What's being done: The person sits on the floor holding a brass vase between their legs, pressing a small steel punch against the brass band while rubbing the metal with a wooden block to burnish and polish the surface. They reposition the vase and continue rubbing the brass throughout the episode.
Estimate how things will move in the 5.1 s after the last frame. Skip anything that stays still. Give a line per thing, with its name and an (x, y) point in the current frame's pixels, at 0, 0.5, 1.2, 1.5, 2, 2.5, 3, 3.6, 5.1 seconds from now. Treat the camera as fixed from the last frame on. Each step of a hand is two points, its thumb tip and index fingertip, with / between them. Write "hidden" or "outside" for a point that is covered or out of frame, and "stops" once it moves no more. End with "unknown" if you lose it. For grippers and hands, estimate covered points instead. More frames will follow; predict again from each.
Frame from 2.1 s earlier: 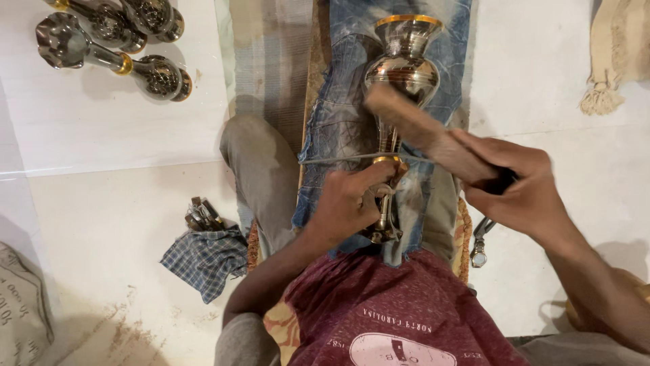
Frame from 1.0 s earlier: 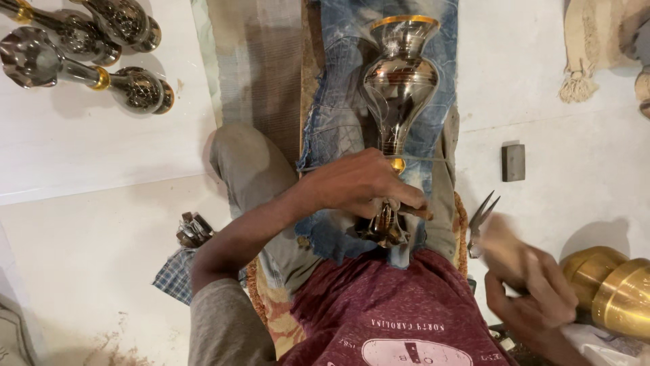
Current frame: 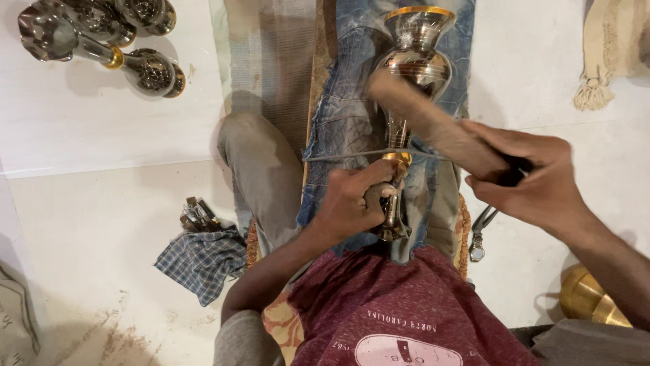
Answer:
long wooden block: (452, 137) (500, 175) (551, 275) (506, 271) (388, 259) (435, 229) (508, 155) (505, 206) (497, 145)
small steel punch: (394, 179) (406, 181) (400, 209) (402, 228) (370, 172) (396, 162) (398, 167) (417, 181) (397, 165)
left hand: (391, 185)/(400, 170) (382, 194)/(405, 174) (380, 206)/(414, 202) (378, 199)/(413, 218) (391, 173)/(393, 155) (387, 178)/(394, 161) (380, 173)/(404, 153) (384, 186)/(423, 172) (378, 183)/(403, 160)
right hand: (473, 183)/(465, 123) (501, 213)/(512, 144) (530, 277)/(527, 270) (524, 272)/(516, 263) (402, 253)/(407, 231) (409, 242)/(416, 230) (486, 203)/(514, 154) (504, 244)/(519, 195) (506, 188)/(496, 128)

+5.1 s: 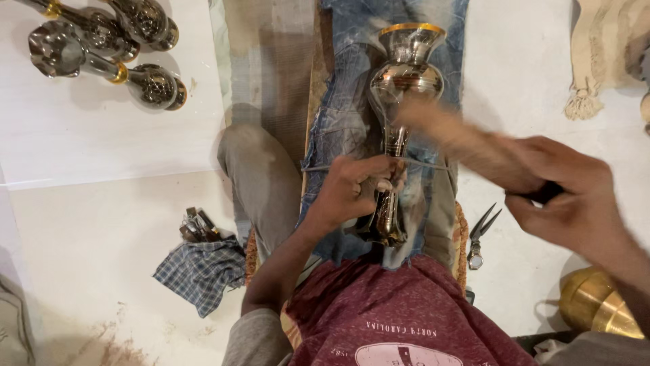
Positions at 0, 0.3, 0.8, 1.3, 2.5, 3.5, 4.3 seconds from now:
long wooden block: (487, 155) (476, 140) (427, 102) (424, 121) (498, 205) (433, 233) (413, 260)
small steel punch: (393, 175) (383, 174) (375, 171) (375, 175) (406, 187) (348, 161) (368, 183)
left hand: (375, 192)/(398, 170) (370, 193)/(394, 165) (366, 181)/(381, 163) (372, 185)/(383, 174) (387, 193)/(413, 181) (357, 169)/(358, 152) (378, 195)/(379, 176)
right hand: (498, 195)/(486, 138) (497, 168)/(460, 122) (469, 140)/(428, 116) (461, 147)/(412, 100) (495, 236)/(513, 191) (447, 249)/(434, 222) (410, 247)/(411, 232)

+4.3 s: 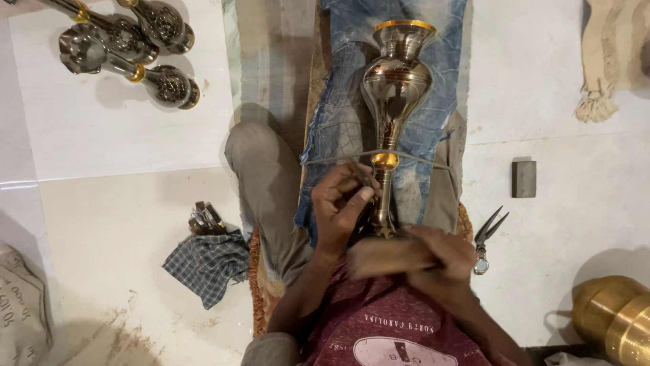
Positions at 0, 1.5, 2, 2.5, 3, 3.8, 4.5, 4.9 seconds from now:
long wooden block: (406, 255) (448, 139) (459, 141) (485, 136) (465, 196) (465, 149) (444, 161) (461, 183)
small steel punch: (362, 177) (366, 185) (379, 179) (391, 187) (391, 194) (386, 192) (383, 191) (387, 194)
left hand: (371, 188)/(372, 170) (364, 185)/(372, 177) (368, 184)/(381, 167) (375, 207)/(390, 178) (376, 208)/(400, 187) (359, 198)/(366, 185) (372, 219)/(383, 179) (375, 222)/(392, 181)
right hand: (404, 243)/(406, 228) (462, 156)/(409, 130) (477, 168)/(439, 129) (488, 194)/(482, 152) (476, 223)/(473, 177) (477, 174)/(404, 138) (486, 188)/(456, 157) (480, 218)/(471, 172)

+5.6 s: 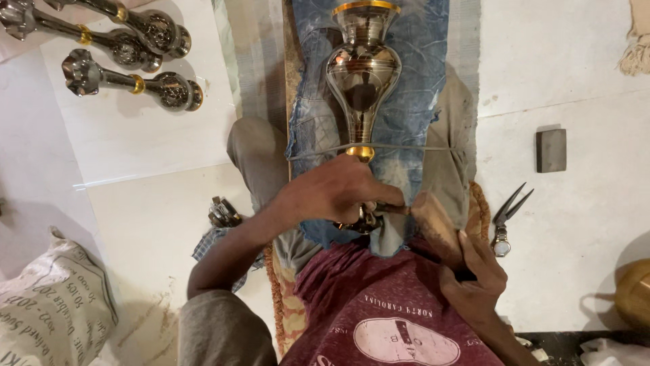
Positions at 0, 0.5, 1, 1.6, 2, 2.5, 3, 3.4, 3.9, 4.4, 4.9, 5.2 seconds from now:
long wooden block: (445, 236) (457, 158) (465, 162) (468, 128) (443, 138) (411, 152) (432, 165) (407, 126) (391, 112) (428, 121) (415, 133) (418, 124)
small steel punch: (391, 208) (368, 187) (361, 193) (317, 160) (341, 170) (355, 181) (361, 178) (358, 177) (343, 186) (349, 160) (353, 167) (357, 165)
left hand: (354, 201)/(399, 203) (356, 209)/(367, 171) (355, 206)/(360, 173) (328, 169)/(324, 149) (347, 184)/(342, 159) (348, 186)/(352, 171) (353, 185)/(368, 177) (355, 181)/(365, 170) (349, 188)/(347, 175) (347, 165)/(351, 143) (342, 178)/(346, 150) (344, 181)/(346, 151)
right hand: (450, 260)/(463, 231) (463, 209)/(469, 159) (476, 186)/(439, 148) (470, 174)/(477, 129) (424, 182)/(437, 149) (458, 179)/(405, 140) (480, 199)/(441, 148) (452, 176)/(419, 115) (446, 133)/(361, 109) (424, 168)/(434, 123) (454, 171)/(444, 124) (469, 158)/(434, 121)

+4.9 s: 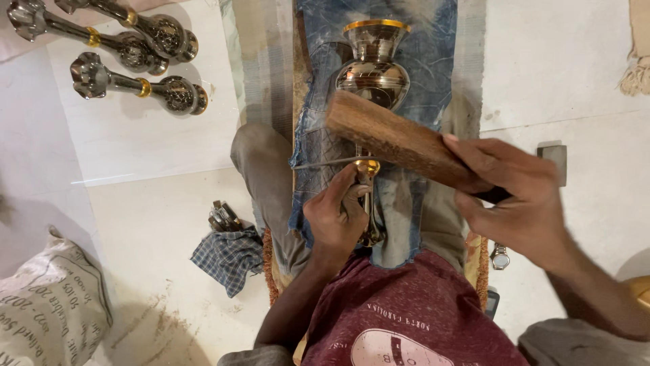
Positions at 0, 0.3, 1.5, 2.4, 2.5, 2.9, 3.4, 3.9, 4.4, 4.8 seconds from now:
long wooden block: (421, 149) (426, 141) (449, 201) (409, 138) (413, 131) (397, 131) (431, 150) (448, 165) (461, 171) (462, 153)
small steel punch: (359, 180) (362, 178) (399, 187) (350, 173) (351, 173) (349, 178) hidden hidden hidden (392, 176)
left hand: (346, 190)/(352, 163) (349, 193)/(352, 164) (377, 194)/(405, 172) (348, 181)/(353, 159) (347, 189)/(355, 161) (346, 181)/(351, 178) (345, 186)/(351, 181) (351, 196)/(356, 183) (364, 206)/(365, 173) (370, 205)/(392, 167)
right hand: (459, 188)/(451, 143) (475, 176)/(442, 139) (459, 238)/(473, 193) (454, 177)/(431, 127) (468, 165)/(420, 129) (457, 165)/(384, 125) (453, 178)/(366, 125) (459, 183)/(405, 153) (475, 188)/(435, 154) (476, 210)/(468, 162)

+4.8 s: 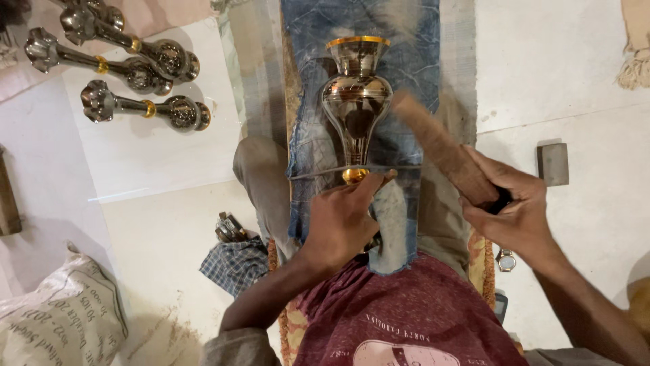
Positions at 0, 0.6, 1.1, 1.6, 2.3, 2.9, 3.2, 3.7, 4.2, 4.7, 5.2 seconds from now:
long wooden block: (452, 158) (448, 223) (365, 277) (419, 174) (390, 131) (385, 135) (413, 155) (388, 149) (418, 151) (431, 159) (406, 148)
small steel punch: (384, 183) (391, 209) (314, 183) (340, 185) (344, 189) (341, 199) (342, 204) (342, 196) (343, 199) (349, 201) (365, 196)
left hand: (364, 213)/(382, 175) (359, 213)/(394, 200) (330, 191)/(322, 180) (347, 195)/(343, 173) (346, 198)/(348, 186) (345, 205)/(348, 198) (346, 200)/(345, 188) (340, 200)/(343, 188) (344, 201)/(346, 196) (344, 204)/(349, 189) (356, 225)/(364, 191)
right hand: (470, 213)/(458, 166) (443, 257)/(459, 223) (369, 254)/(366, 236) (426, 208)/(422, 170) (448, 146)/(374, 121) (429, 161)/(353, 126) (468, 170)/(389, 145) (428, 177)/(363, 132) (451, 174)/(376, 137) (450, 173)/(392, 147) (452, 182)/(416, 127)

